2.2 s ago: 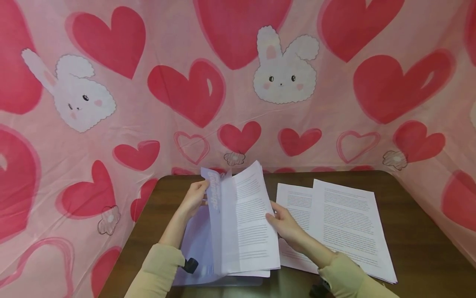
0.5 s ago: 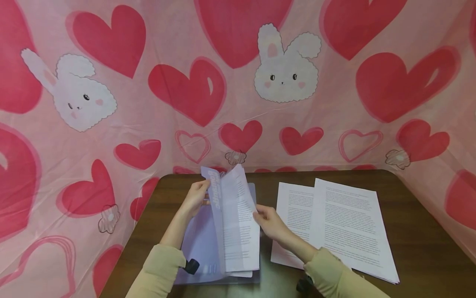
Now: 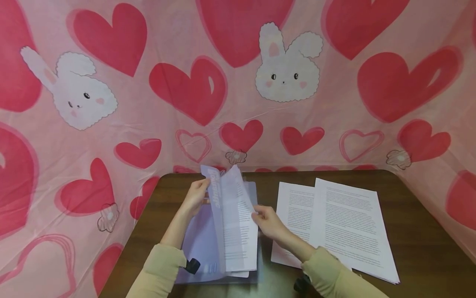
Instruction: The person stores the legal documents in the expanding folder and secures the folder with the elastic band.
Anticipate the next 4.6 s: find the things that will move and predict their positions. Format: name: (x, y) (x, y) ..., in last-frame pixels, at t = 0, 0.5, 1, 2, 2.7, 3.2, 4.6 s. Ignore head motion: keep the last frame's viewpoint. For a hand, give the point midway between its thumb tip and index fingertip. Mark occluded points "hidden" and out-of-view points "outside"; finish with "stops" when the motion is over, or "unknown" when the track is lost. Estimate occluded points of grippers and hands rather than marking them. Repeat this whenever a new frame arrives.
right hand: (248, 214) (241, 217) (238, 221) (274, 211) (324, 200) (357, 198) (381, 214)

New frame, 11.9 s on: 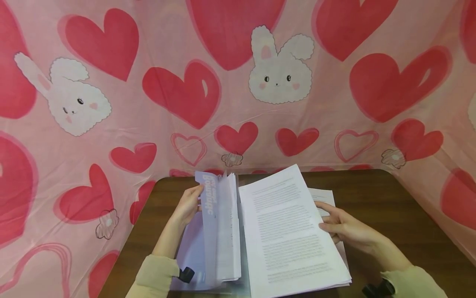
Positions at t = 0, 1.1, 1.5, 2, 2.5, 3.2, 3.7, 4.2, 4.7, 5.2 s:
stack of printed white documents: (286, 229) (266, 222) (262, 224) (256, 227) (253, 225) (249, 227) stops
right hand: (314, 216) (294, 208) (291, 211) (283, 215) (281, 213) (265, 218) (260, 221) (260, 225) (259, 231) (257, 226)

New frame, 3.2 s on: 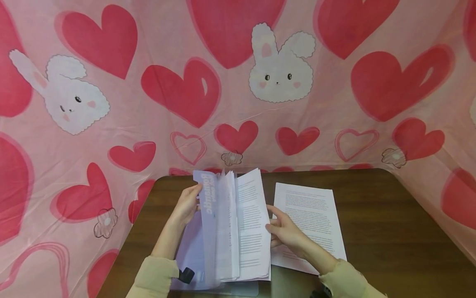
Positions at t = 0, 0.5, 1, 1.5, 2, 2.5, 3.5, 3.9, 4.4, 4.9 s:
right hand: (265, 218) (259, 220) (260, 225) (259, 230) (257, 226) (248, 231) (260, 229) (290, 213) (309, 213) (318, 216)

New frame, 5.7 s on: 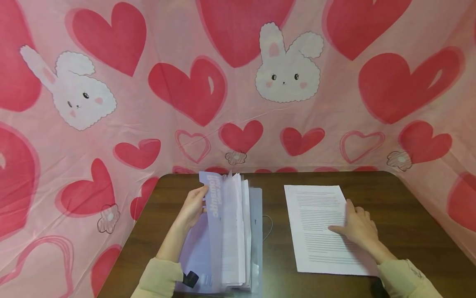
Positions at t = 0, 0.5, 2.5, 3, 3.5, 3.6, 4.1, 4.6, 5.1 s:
stack of printed white documents: (324, 227) (331, 226) hidden hidden (315, 226) (312, 227) (300, 234) (287, 234) (276, 225)
right hand: (343, 216) (351, 226) unknown

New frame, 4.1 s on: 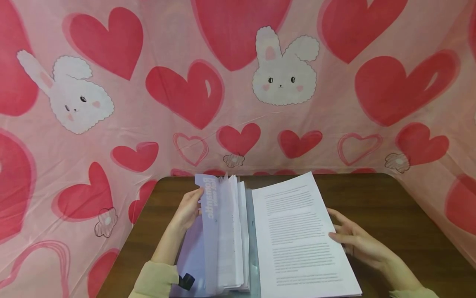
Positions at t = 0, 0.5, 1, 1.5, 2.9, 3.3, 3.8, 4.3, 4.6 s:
stack of printed white documents: (297, 237) (284, 236) (273, 228) (265, 233) (257, 235) (258, 236) (256, 238) stops
right hand: (328, 225) (312, 221) (299, 217) (294, 223) (264, 223) (261, 225) (256, 228) (251, 231) (247, 234)

